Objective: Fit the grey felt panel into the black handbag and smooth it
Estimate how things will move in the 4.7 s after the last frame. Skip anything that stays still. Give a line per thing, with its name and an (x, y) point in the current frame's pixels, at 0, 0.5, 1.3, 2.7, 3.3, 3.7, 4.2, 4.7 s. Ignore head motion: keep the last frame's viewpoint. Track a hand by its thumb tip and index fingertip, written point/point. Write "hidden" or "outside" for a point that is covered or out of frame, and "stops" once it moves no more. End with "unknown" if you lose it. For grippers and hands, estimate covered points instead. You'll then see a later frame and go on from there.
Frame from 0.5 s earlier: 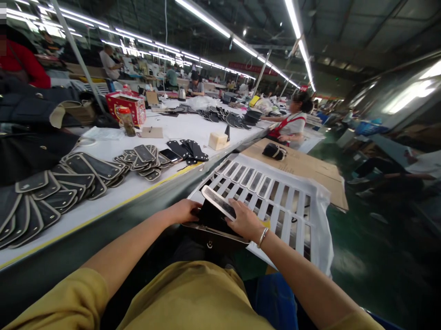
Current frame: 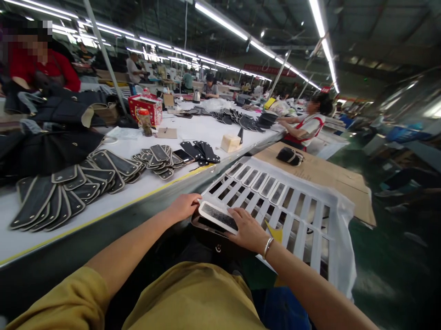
black handbag with beige trim: (215, 242) (214, 242) (215, 242) (214, 240) (223, 243) (226, 242) (226, 245) (238, 253)
grey felt panel with cream border and black lining: (220, 217) (216, 222) (221, 223) (227, 227) stops
left hand: (200, 209)/(202, 203) (198, 219)/(197, 215) (198, 223)/(200, 214) (195, 218)/(198, 205) (203, 235)/(210, 232) (205, 231)/(212, 233) (214, 237)/(215, 239) (231, 247)/(227, 251)
right hand: (228, 234)/(227, 209) (221, 241)/(219, 215) (222, 236)/(219, 216) (220, 235)/(218, 216) (238, 234)/(238, 218) (254, 235)/(255, 235) (254, 235)/(254, 234) (256, 239)/(254, 239)

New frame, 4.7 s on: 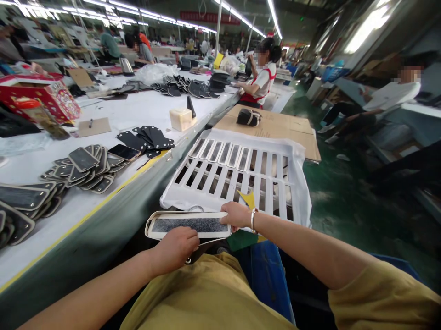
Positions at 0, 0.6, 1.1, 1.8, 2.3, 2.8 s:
black handbag with beige trim: (205, 246) (203, 243) (206, 241) (166, 237) (166, 237) (192, 240)
left hand: (195, 244)/(192, 249) (193, 242)/(197, 245) (194, 240)/(196, 245) (204, 245)/(219, 226) (207, 237)/(215, 217) (178, 221)/(179, 205)
right hand: (222, 222)/(221, 221) (230, 218)/(223, 218) (228, 228)/(233, 231) (234, 224)/(241, 231) (229, 221)/(235, 229) (229, 229)/(232, 230)

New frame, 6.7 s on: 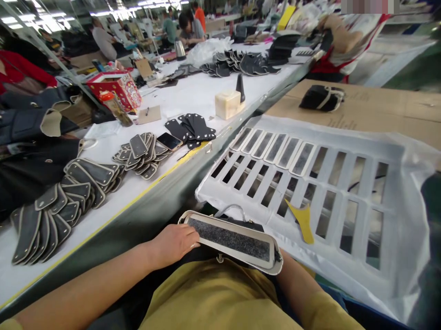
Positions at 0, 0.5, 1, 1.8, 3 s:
black handbag with beige trim: (223, 259) (226, 261) (187, 246) (218, 256) (221, 255)
left hand: (199, 242)/(194, 244) (210, 253)/(216, 244) (235, 269)/(244, 255) (181, 220)/(178, 231) (187, 220)/(179, 232)

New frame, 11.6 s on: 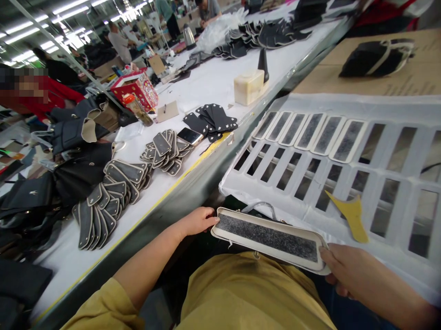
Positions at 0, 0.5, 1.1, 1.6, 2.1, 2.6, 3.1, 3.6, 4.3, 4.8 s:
black handbag with beige trim: (259, 254) (258, 252) (232, 247) (230, 247) stops
grey felt panel with cream border and black lining: (266, 238) (264, 233) (256, 234) stops
left hand: (222, 219)/(214, 222) (216, 211)/(209, 222) (290, 266)/(301, 260) (290, 261)/(297, 256) (285, 264)/(295, 255) (287, 260)/(296, 255) (278, 272)/(297, 256) (288, 279)/(298, 256) (292, 281)/(298, 255) (285, 271)/(297, 254)

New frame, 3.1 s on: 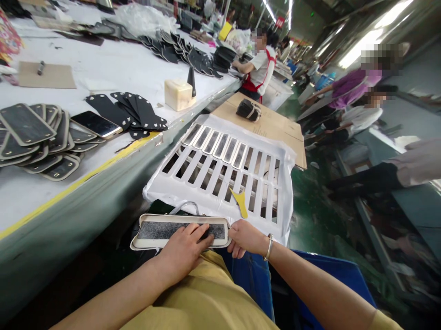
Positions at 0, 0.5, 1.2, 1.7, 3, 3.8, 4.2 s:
left hand: (201, 257)/(213, 238) (207, 259)/(214, 237) (210, 259)/(214, 236) (206, 253)/(214, 236) (207, 255)/(213, 234) (208, 259)/(214, 235) (209, 262)/(215, 237)
right hand: (227, 236)/(229, 245) (226, 232)/(232, 244) (235, 226)/(232, 237) (228, 235)/(232, 245) (228, 228)/(230, 240) (231, 220)/(232, 242) (227, 232)/(231, 245)

